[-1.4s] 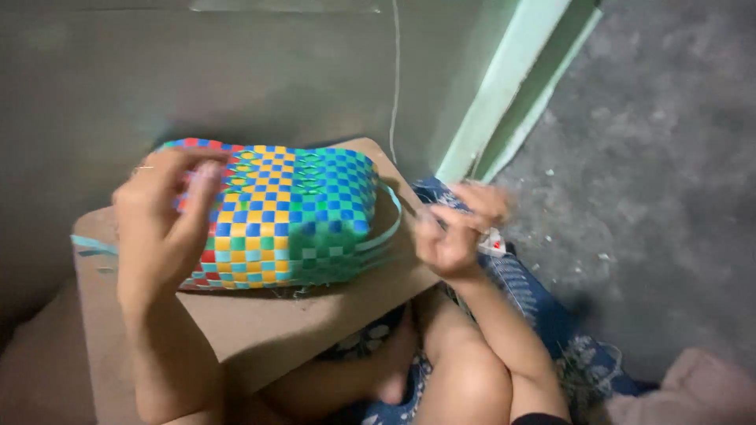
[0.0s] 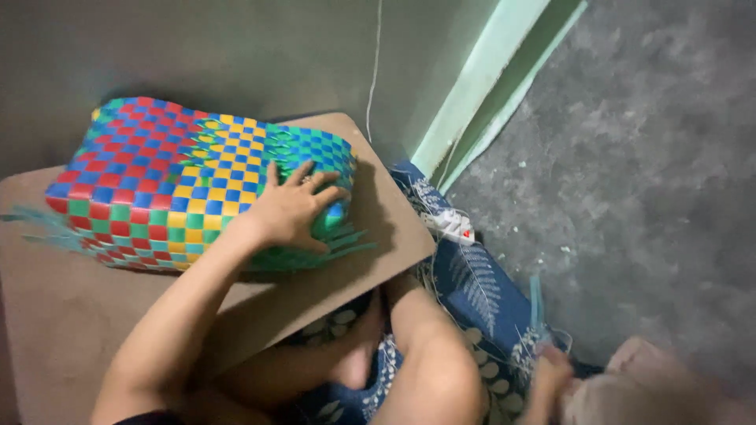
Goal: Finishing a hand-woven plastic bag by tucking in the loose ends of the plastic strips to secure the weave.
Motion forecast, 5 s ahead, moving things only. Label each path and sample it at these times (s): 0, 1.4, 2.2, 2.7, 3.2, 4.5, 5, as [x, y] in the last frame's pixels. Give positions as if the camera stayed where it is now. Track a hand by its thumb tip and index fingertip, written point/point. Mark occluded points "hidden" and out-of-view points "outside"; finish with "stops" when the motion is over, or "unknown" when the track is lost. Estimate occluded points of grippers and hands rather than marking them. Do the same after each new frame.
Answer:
multicolored woven plastic bag: [203, 189] [187, 175] [187, 175] [187, 175] [187, 175] [295, 193] [312, 188]
light blue plastic strip: [537, 309] [365, 161] [372, 182] [375, 177] [236, 140] [332, 178] [340, 171]
right hand: [476, 274]/[470, 272] [401, 250]/[389, 246] [400, 253]/[390, 246] [404, 248]/[394, 240] [271, 176]/[258, 157] unknown

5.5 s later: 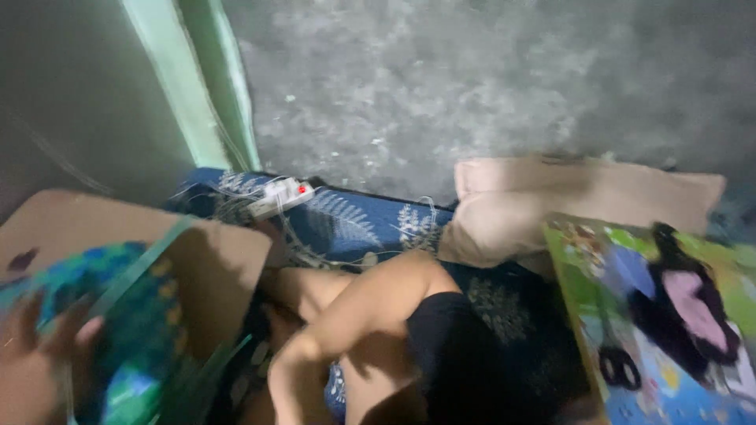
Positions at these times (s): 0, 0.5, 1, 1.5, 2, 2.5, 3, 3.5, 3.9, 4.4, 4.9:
multicolored woven plastic bag: [100, 336] outside outside outside outside outside outside outside outside outside outside
light blue plastic strip: [118, 289] outside [58, 334] [67, 336] [78, 339] [127, 333] [125, 353] [177, 318] [183, 331] [176, 339] [177, 330]
left hand: [96, 335]/[85, 297] [133, 376]/[109, 326] outside/[25, 361] outside/[162, 388] [178, 397]/[79, 361] outside/[119, 398] outside/[137, 392] outside/[135, 395] outside/[132, 396] [152, 417]/[136, 393] outside/[128, 393]
right hand: [274, 423]/outside outside [85, 328]/[67, 325] [77, 335]/[71, 327] [92, 337]/[68, 329] [129, 338]/[107, 336] [133, 351]/[113, 355] [162, 335]/[154, 336] [173, 350]/[170, 350] [177, 337]/[181, 336] [169, 327]/[184, 328]

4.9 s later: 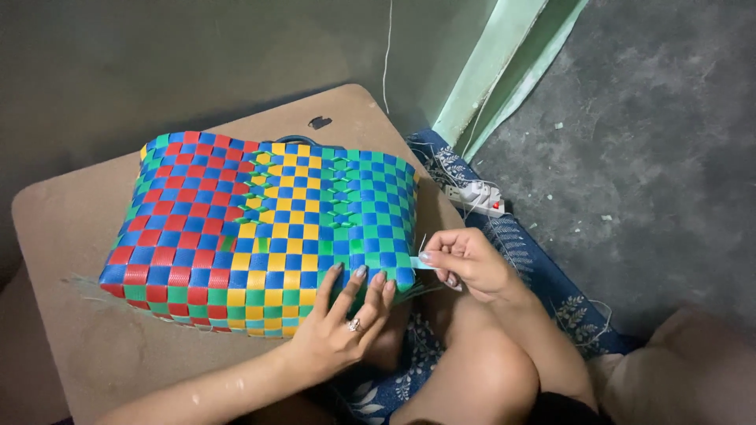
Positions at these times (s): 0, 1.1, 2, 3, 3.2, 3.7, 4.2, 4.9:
multicolored woven plastic bag: [266, 234] [259, 230] [260, 233] [252, 241] [261, 233] [271, 234] [261, 232] [260, 235]
light blue plastic strip: [423, 262] [412, 256] [414, 259] [385, 254] [383, 255] [434, 285] [394, 266] [357, 248]
left hand: [380, 311]/[393, 287] [357, 288]/[382, 254] [370, 257]/[385, 246] [340, 231]/[353, 209] [354, 311]/[347, 239] [364, 309]/[342, 265] [353, 306]/[345, 246] [362, 301]/[340, 234]
right hand: [421, 256]/[428, 265] [418, 244]/[423, 262] [411, 235]/[395, 229] [391, 260]/[381, 245] [382, 253]/[381, 244] [316, 273]/[327, 278] [382, 239]/[391, 245] [364, 257]/[355, 242]

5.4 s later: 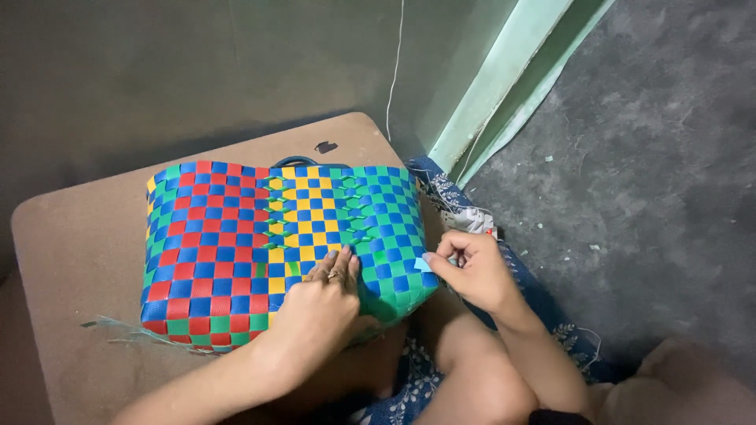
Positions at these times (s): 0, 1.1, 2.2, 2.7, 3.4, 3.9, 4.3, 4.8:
light blue plastic strip: [425, 263] [417, 250] [475, 271] [478, 273] [478, 268] [483, 275] [466, 267] [462, 264]
left hand: [375, 320]/[355, 256] [379, 320]/[357, 253] [364, 275]/[377, 260] [367, 276]/[384, 259] [332, 275]/[367, 259] [342, 276]/[359, 275] [325, 280]/[338, 272] [365, 320]/[358, 248]
right hand: [426, 257]/[442, 269] [406, 254]/[417, 247] [388, 254]/[390, 245] [394, 254]/[373, 232] [389, 258]/[372, 233] [384, 280]/[369, 251] [384, 281]/[369, 268] [377, 282]/[366, 266]

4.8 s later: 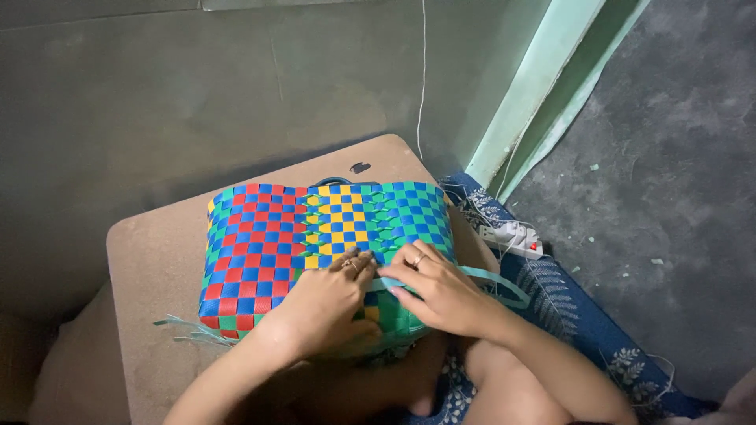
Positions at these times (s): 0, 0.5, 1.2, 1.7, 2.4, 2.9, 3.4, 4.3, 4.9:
light blue plastic strip: [475, 273] [480, 271] [495, 271] [485, 269] [482, 267] [494, 272] [432, 275] [426, 274] [423, 275]
left hand: [383, 327]/[376, 259] [389, 331]/[360, 259] [391, 326]/[362, 255] [384, 323]/[388, 264] [383, 326]/[387, 275] [381, 324]/[387, 270] [381, 325]/[387, 271] [382, 326]/[384, 272] [372, 323]/[379, 273]
right hand: [390, 289]/[380, 274] [402, 268]/[401, 252] [415, 265]/[414, 268] [407, 279]/[391, 269] [404, 268]/[387, 256] [411, 264]/[408, 251] [418, 276]/[409, 268] stops

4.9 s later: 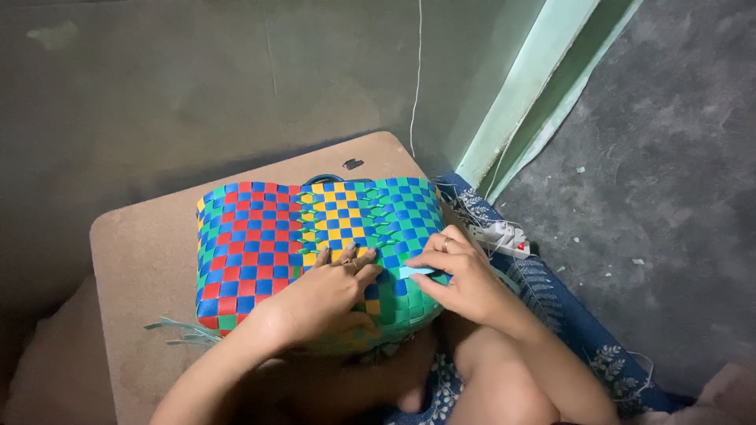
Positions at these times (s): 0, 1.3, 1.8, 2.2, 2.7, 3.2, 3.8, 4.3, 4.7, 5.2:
light blue plastic strip: [423, 272] [484, 264] [480, 262] stops
left hand: [371, 319]/[378, 269] [361, 322]/[371, 282] [368, 323]/[371, 282] [367, 320]/[372, 282] [368, 304]/[374, 281] [350, 279]/[364, 274] [358, 287]/[368, 287] [367, 281]/[378, 274] [346, 275]/[366, 258] [362, 280]/[371, 279]
right hand: [416, 271]/[413, 268] [410, 281]/[410, 278] [407, 272]/[402, 265] [396, 272]/[410, 277] [396, 272]/[410, 275] [401, 261]/[410, 260] [387, 263]/[391, 257] [387, 260]/[398, 261] stops

